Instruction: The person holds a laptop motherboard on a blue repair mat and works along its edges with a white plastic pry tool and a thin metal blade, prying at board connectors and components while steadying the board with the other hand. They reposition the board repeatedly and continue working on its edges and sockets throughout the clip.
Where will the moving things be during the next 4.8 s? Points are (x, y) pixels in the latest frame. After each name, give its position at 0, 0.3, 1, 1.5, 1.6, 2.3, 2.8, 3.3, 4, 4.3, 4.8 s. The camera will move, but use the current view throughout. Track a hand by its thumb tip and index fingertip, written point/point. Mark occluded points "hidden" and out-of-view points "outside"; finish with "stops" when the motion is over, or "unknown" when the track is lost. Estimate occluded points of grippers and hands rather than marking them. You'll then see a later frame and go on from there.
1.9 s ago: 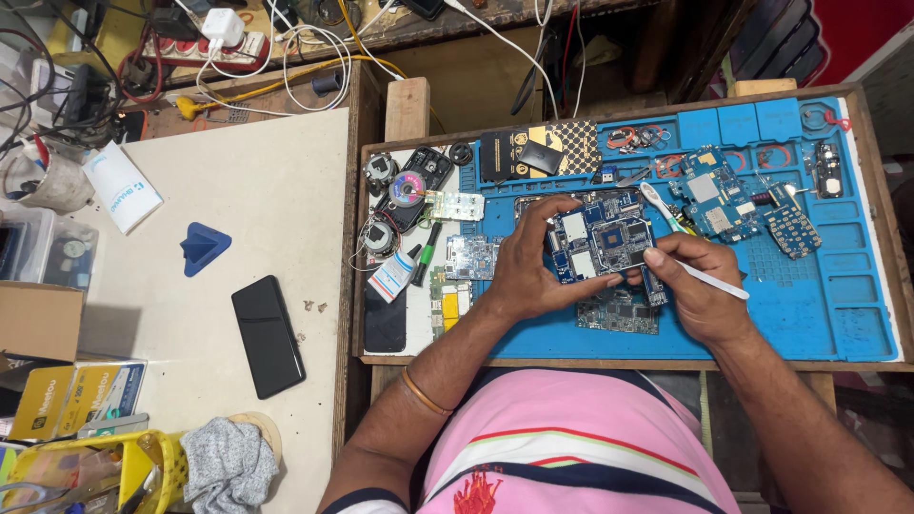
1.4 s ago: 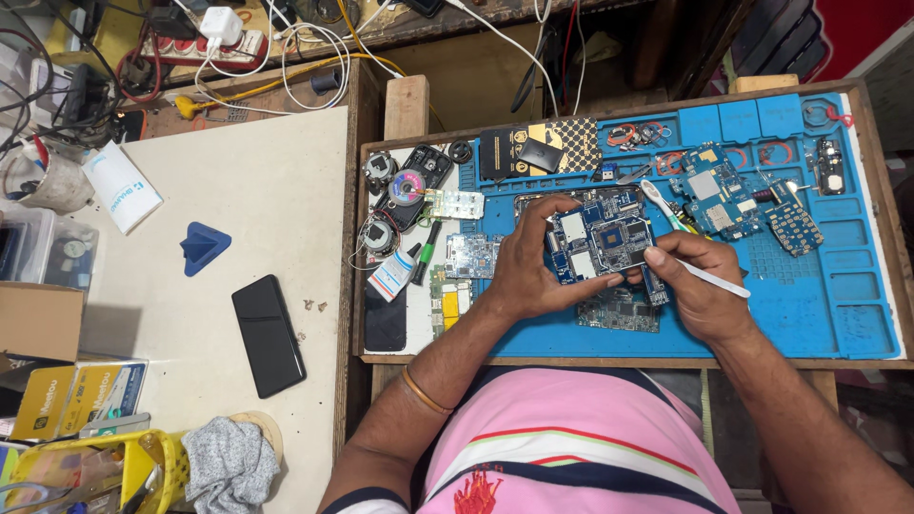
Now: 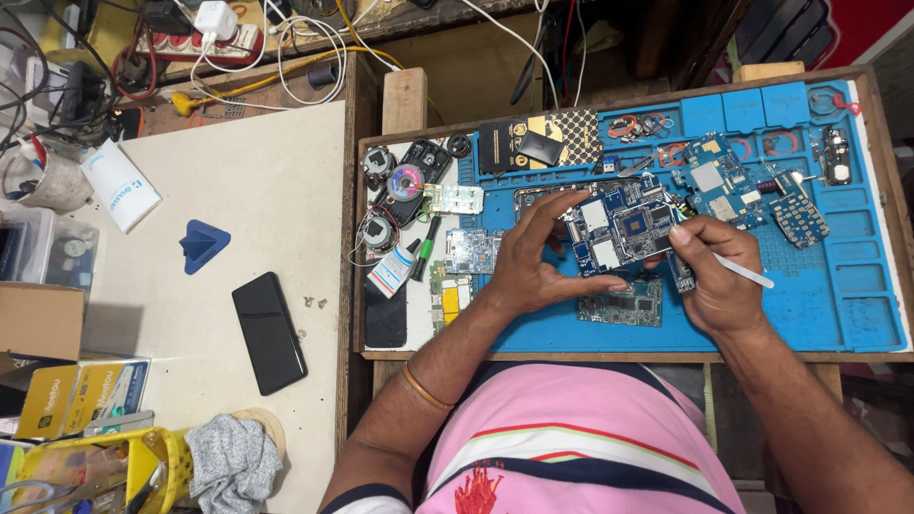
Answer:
dark blue motherboard: (621, 226) (618, 229) (617, 231) (614, 237) (615, 237) (611, 240) (618, 247) stops
thin metal tweezers: (728, 264) (729, 262) (726, 266) (723, 269) (724, 270) (719, 272) (711, 271) (707, 271) (707, 274) (708, 272) (712, 267)
left hand: (614, 295)/(585, 195) (613, 302)/(581, 200) (613, 311)/(585, 197) (613, 314)/(585, 202) (613, 314)/(586, 201) (616, 308)/(590, 202) (618, 294)/(600, 206) (612, 278)/(593, 213) (619, 294)/(601, 210) (618, 291)/(602, 209) (621, 299)/(602, 211)
right hand: (676, 235)/(662, 244) (674, 234)/(661, 244) (670, 241)/(659, 252) (666, 245)/(656, 256) (666, 245)/(656, 257) (662, 249)/(656, 262) (656, 251)/(655, 265) (651, 257)/(649, 251) (649, 261)/(648, 263) (653, 257)/(649, 259) (656, 250)/(652, 257)

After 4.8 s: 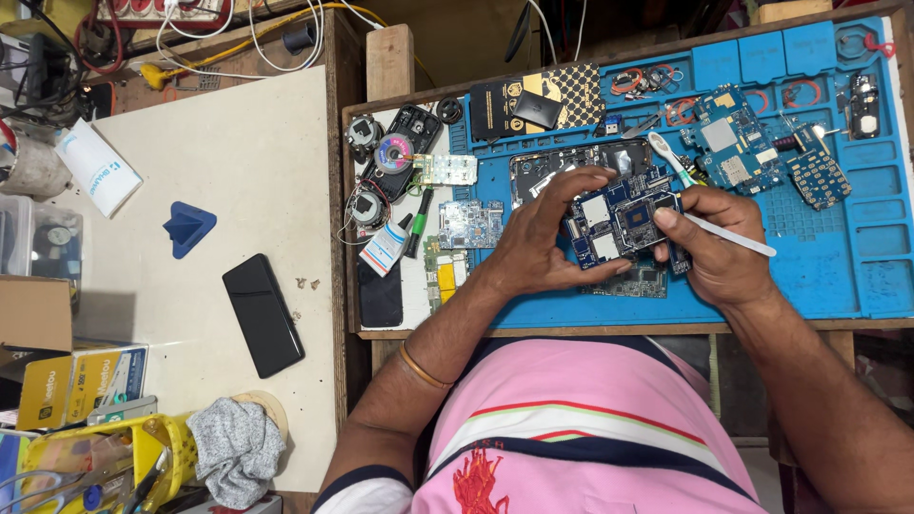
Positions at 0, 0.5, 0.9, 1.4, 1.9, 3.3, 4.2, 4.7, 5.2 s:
left hand: (623, 270)/(603, 178) (622, 267)/(604, 174) (625, 273)/(603, 176) (624, 280)/(602, 182) (622, 268)/(600, 178) (617, 261)/(586, 169) (613, 264)/(588, 170) (614, 266)/(585, 172) (615, 266)/(592, 168)

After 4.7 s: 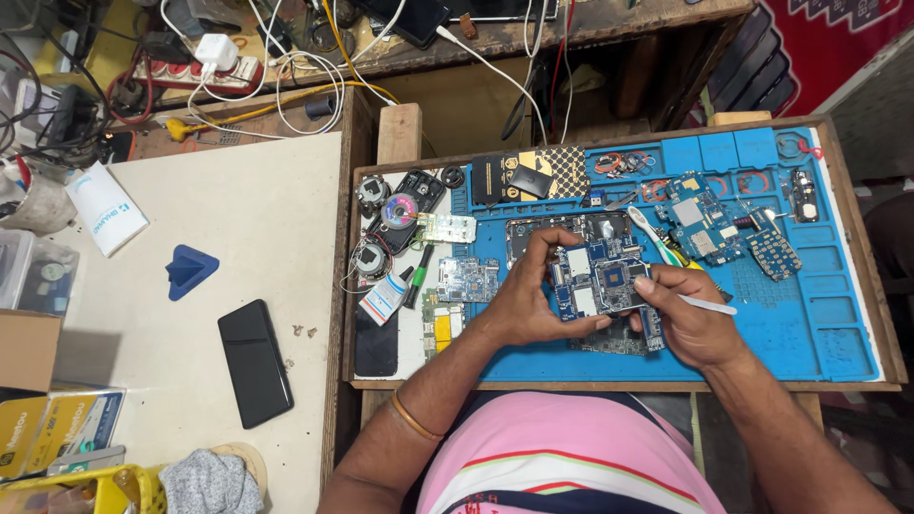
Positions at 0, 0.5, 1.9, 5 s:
dark blue motherboard: (598, 280) (603, 276) (606, 274) (615, 244)
right hand: (644, 282)/(625, 294) (644, 281)/(627, 290) (645, 279)/(632, 291) (668, 266)/(639, 277)

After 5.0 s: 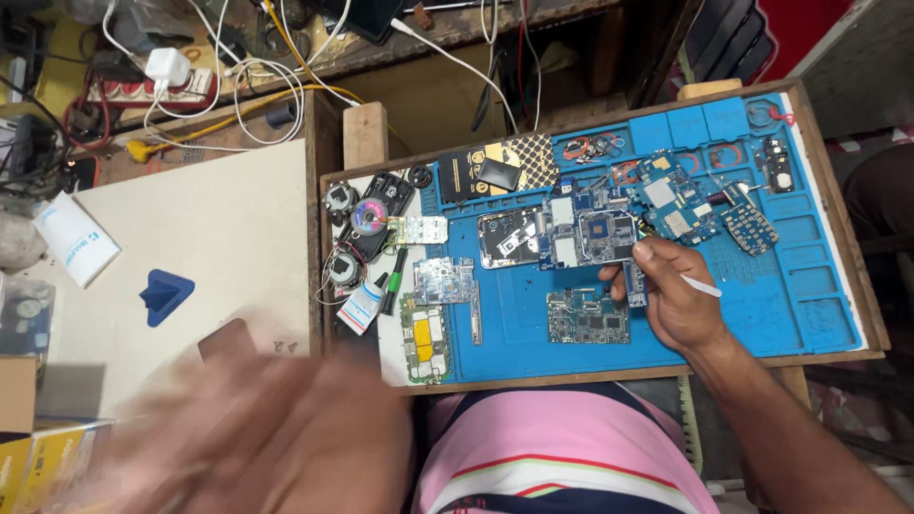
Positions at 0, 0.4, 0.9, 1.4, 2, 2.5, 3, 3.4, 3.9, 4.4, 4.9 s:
dark blue motherboard: (588, 230) (578, 246) (568, 256) (573, 260) (560, 250) (567, 257) (566, 257) (564, 254) (567, 257) stops
thin metal tweezers: (685, 278) (683, 284) (672, 292) (679, 288) (660, 280) (649, 272) (656, 270) (661, 273) (654, 271) (658, 272) (625, 292)
right hand: (643, 248)/(615, 262) (633, 260)/(610, 277) (619, 271)/(607, 290) (629, 264)/(613, 283) (651, 263)/(635, 248) (632, 265)/(642, 254) (642, 256)/(653, 263) (646, 256)/(660, 259) (639, 262)/(654, 263) (646, 257)/(661, 261) (616, 282)/(622, 276)

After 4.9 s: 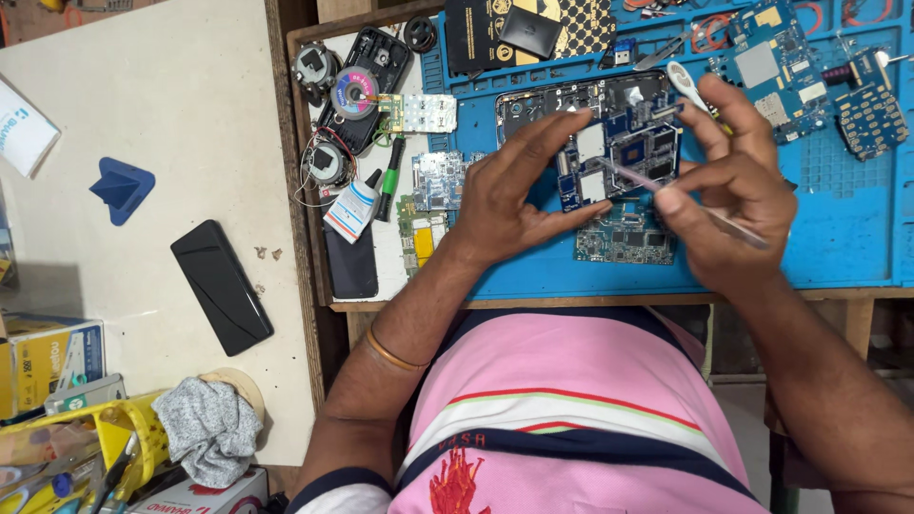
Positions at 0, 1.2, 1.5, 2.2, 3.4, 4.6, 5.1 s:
thin metal tweezers: (683, 201) (663, 212) (692, 200) (726, 183) (758, 164) (738, 175) (735, 179)
left hand: (605, 212)/(583, 115) (607, 220)/(595, 132) (605, 222)/(581, 118) (600, 224)/(572, 116) (602, 223)/(561, 116) (612, 237)/(577, 127) (612, 235)/(577, 130)
right hand: (674, 188)/(682, 180) (637, 210)/(646, 201) (672, 192)/(680, 187) (711, 161)/(728, 167) (747, 138)/(766, 141) (694, 154)/(721, 154) (695, 157)/(720, 153)

